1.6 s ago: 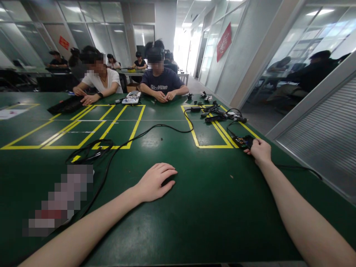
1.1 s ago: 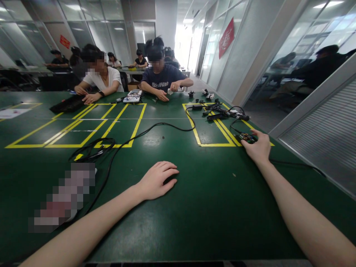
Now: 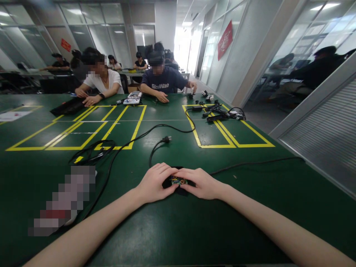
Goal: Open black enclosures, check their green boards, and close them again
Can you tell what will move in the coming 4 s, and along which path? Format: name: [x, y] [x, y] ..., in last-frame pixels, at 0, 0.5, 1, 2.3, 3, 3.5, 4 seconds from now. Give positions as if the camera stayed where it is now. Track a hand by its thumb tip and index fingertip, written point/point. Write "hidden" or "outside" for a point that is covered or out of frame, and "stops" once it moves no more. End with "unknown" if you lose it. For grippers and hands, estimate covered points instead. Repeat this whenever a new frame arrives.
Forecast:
black corded enclosure with green circuit board: [179, 181] [179, 178] [178, 180] [177, 176] [177, 174] stops
black enclosure cover: [178, 171] [176, 164] [176, 164] [177, 161] stops
left hand: [177, 183]/[180, 173] [177, 184]/[179, 166] [177, 188]/[180, 165] [179, 189]/[176, 166] [163, 170]/[172, 172] [163, 171]/[171, 169] [162, 173]/[169, 171]
right hand: [180, 186]/[171, 179] [181, 183]/[176, 174] [181, 184]/[176, 177] [181, 176]/[176, 170] [184, 177]/[177, 168] [184, 174]/[176, 166] [193, 174]/[189, 171]

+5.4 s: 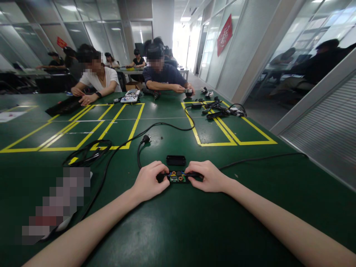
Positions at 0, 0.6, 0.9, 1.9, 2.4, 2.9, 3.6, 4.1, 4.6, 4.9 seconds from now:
black enclosure cover: [176, 160] [176, 160] [176, 160] [179, 167] [179, 167] [179, 170] [178, 175] [181, 174] [180, 177] [181, 178]
left hand: [164, 177]/[167, 178] [165, 176]/[166, 181] [165, 172]/[168, 173] [167, 171]/[171, 166] [168, 171]/[172, 169] [168, 176]/[172, 171] [173, 184]/[174, 174] [175, 183]/[178, 174] [175, 185]/[177, 173] [170, 180]/[175, 174]
right hand: [190, 177]/[186, 177] [189, 173]/[191, 179] [185, 166]/[179, 160] [187, 171]/[179, 165] [186, 171]/[177, 165] [186, 172]/[179, 170] [187, 183]/[179, 175] [187, 184]/[175, 171] [185, 184]/[176, 172] [186, 184]/[177, 175]

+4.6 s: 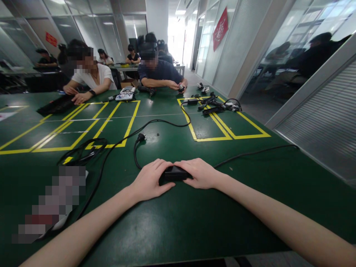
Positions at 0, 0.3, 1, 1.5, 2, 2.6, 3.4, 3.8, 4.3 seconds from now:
black corded enclosure with green circuit board: [175, 175] [177, 175] [176, 174] [175, 174] [178, 175] [187, 149] [223, 136] [235, 132] [233, 132]
black enclosure cover: [175, 172] [177, 173] [176, 172] [175, 173] [178, 173] [188, 147] [223, 135] [235, 130] [233, 131]
left hand: [171, 180]/[173, 169] [167, 176]/[171, 170] [174, 179]/[172, 171] [175, 180]/[172, 171] [175, 180]/[175, 169] [169, 176]/[181, 167] [172, 179]/[179, 175] stops
right hand: [182, 179]/[172, 168] [182, 179]/[173, 171] [178, 182]/[174, 170] [177, 181]/[173, 170] [180, 184]/[178, 173] [194, 148]/[196, 150] unknown

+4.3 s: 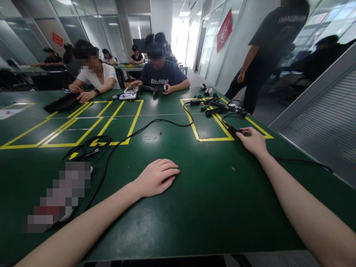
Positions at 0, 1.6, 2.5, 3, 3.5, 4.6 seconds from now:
black corded enclosure with green circuit board: [236, 133] hidden [181, 166] [178, 168] [177, 164] [174, 160]
black enclosure cover: [236, 131] hidden hidden [176, 155] [175, 152] [175, 152]
left hand: [175, 177]/[181, 174] [175, 177]/[179, 177] [174, 175]/[177, 160] [170, 166]/[173, 160] [168, 163]/[169, 165] [165, 159]/[167, 160]

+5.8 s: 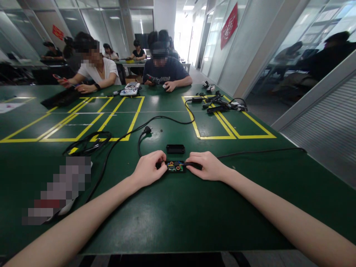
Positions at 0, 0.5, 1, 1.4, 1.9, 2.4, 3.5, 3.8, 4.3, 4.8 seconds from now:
black enclosure cover: [176, 148] [176, 148] [176, 148] [175, 155] [175, 156] [175, 155] [175, 158] [173, 164] [175, 164] [176, 165]
left hand: [162, 163]/[164, 165] [162, 164]/[163, 167] [163, 169]/[164, 168] [170, 173]/[166, 165] [171, 173]/[172, 146] [171, 173]/[170, 147] [171, 173]/[171, 155] [172, 173]/[171, 167] [173, 169]/[172, 165] [177, 171]/[175, 164]
right hand: [187, 166]/[186, 167] [185, 163]/[190, 170] [183, 162]/[182, 158] [183, 161]/[176, 159] [184, 160]/[178, 153] [184, 159]/[177, 152] [183, 161]/[181, 156] [182, 166]/[187, 169] [181, 173]/[177, 164] [179, 171]/[175, 163]

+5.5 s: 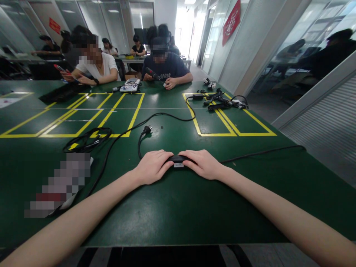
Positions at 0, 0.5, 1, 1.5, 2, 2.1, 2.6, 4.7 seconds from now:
left hand: [172, 162]/[173, 159] [176, 169]/[174, 160] [176, 169]/[174, 159] [177, 171]/[175, 161] [177, 163]/[176, 161] [177, 165]/[175, 160] [176, 166]/[176, 159] [173, 164]/[178, 162]
right hand: [182, 162]/[176, 158] [182, 164]/[176, 158] [182, 162]/[177, 158] [182, 170]/[177, 160] [187, 162]/[176, 160] [185, 165]/[175, 161] [181, 167]/[178, 159] unknown

